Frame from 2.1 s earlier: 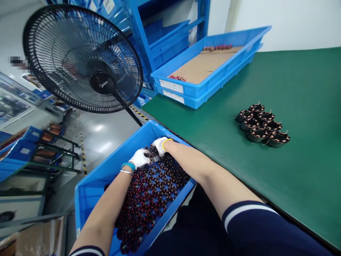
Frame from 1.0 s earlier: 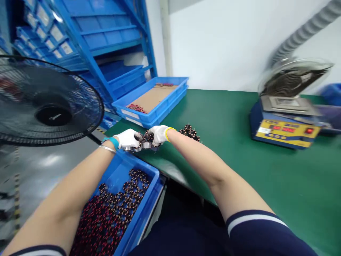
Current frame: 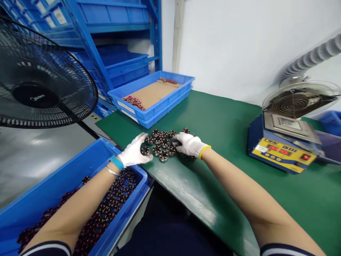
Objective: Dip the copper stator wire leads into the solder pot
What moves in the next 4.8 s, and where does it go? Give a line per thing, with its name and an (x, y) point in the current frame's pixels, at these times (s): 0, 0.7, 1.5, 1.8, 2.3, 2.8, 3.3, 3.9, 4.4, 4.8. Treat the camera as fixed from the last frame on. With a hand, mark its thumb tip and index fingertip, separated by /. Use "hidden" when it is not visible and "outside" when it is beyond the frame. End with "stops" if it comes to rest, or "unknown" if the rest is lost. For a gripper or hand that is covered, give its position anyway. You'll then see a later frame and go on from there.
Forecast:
first bunch of copper stators: (160, 145) (165, 146) (197, 133) (190, 135) stops
second bunch of copper stators: hidden hidden hidden (119, 187) (121, 190) (121, 183) (117, 177) (116, 176) (115, 174) (113, 175)
left hand: (151, 156)/(147, 134) (160, 165)/(162, 131) (199, 142)/(186, 124) (124, 174)/(111, 157) (124, 206)/(119, 176) (125, 193)/(118, 173) (124, 185)/(115, 169) (124, 184)/(115, 168) (121, 182)/(113, 169) (118, 184)/(113, 173)
right hand: (177, 147)/(173, 141) (162, 205)/(153, 187) (194, 163)/(189, 156) (184, 167)/(181, 149) (136, 191)/(117, 175) (133, 183)/(118, 171) (127, 180)/(119, 167) (123, 179)/(117, 167) (124, 178)/(120, 168) (121, 182)/(114, 168)

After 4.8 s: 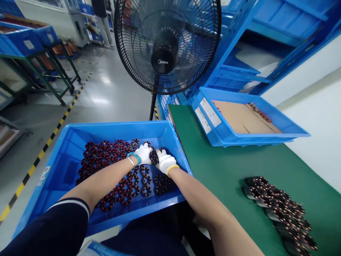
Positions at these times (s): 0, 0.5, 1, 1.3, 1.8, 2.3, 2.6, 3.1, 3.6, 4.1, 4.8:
second bunch of copper stators: (154, 155) (155, 155) (155, 153) (178, 146) outside (260, 223) stops
third bunch of copper stators: (163, 184) (163, 184) (163, 184) (163, 184) (163, 184) (163, 184) (155, 181) (155, 176) (154, 170) (153, 172) (154, 163)
left hand: (151, 165)/(152, 151) (152, 165)/(153, 151) (153, 160)/(152, 150) (172, 153)/(172, 143) unknown
right hand: (156, 166)/(156, 150) (155, 166)/(159, 153) (156, 164)/(156, 152) (176, 163)/(178, 148) (260, 253)/(265, 245) (183, 194)/(180, 177) (163, 193)/(158, 164) (159, 190)/(158, 159) (158, 181)/(159, 155) (155, 190)/(154, 158) (152, 180)/(156, 154)

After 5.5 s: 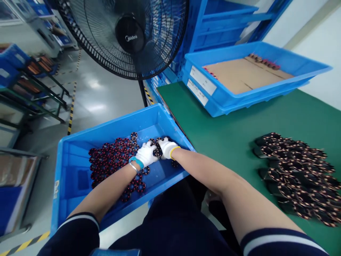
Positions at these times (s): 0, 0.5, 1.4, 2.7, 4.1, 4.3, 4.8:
third bunch of copper stators: (158, 148) (184, 131) (247, 153) stops
left hand: (158, 156)/(156, 148) (180, 141)/(181, 133) (215, 151)/(222, 129) (147, 153)/(139, 137) (150, 159)/(152, 139) (157, 162)/(154, 138) (160, 157)/(156, 140)
right hand: (161, 159)/(158, 141) (183, 148)/(188, 124) (220, 189)/(220, 169) (211, 171)/(214, 152) (160, 159)/(159, 140) (159, 159)/(158, 140) (159, 155)/(157, 142)

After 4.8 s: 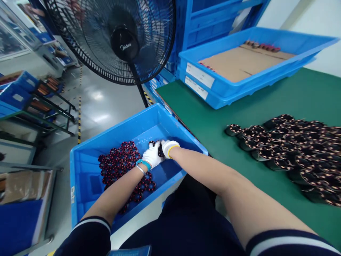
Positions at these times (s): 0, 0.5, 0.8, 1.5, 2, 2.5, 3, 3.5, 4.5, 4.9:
fourth bunch of copper stators: (159, 149) (163, 146) (168, 137) (320, 207) (313, 200) hidden hidden hidden hidden hidden
pile of copper stators: (294, 153) (294, 153) (294, 153) (294, 153) (290, 159) (314, 162) (338, 153) outside stops
left hand: (166, 158)/(160, 142) (168, 155)/(162, 144) (172, 147)/(167, 132) (304, 183)/(291, 153) (278, 134)/(262, 119) (255, 180)/(269, 136) (283, 172)/(287, 129) (328, 197)/(291, 142) outside/(329, 250) unknown
right hand: (165, 157)/(162, 144) (169, 152)/(165, 142) (179, 140)/(176, 130) (301, 216)/(333, 193) (314, 234)/(339, 211) (282, 199)/(310, 170) (305, 183)/outside (308, 232)/(312, 209) unknown

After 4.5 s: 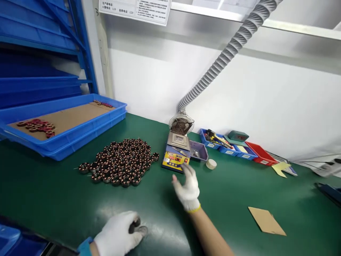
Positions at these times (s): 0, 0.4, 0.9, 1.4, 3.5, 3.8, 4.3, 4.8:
small metal scraper: (182, 153) (184, 156) (190, 140) (187, 139) (190, 138) (186, 133) (178, 135) (189, 138)
left hand: (143, 223)/(138, 227) (195, 218)/(185, 220) (183, 192)/(180, 198) (183, 193)/(180, 198) (180, 194)/(177, 195) (185, 192)/(181, 196) stops
right hand: (176, 175)/(180, 165) (186, 158)/(183, 153) (192, 140)/(191, 139) (190, 139)/(189, 138) (194, 138)/(193, 138) (189, 130)/(189, 130) (180, 133)/(180, 131) (192, 136)/(192, 136)

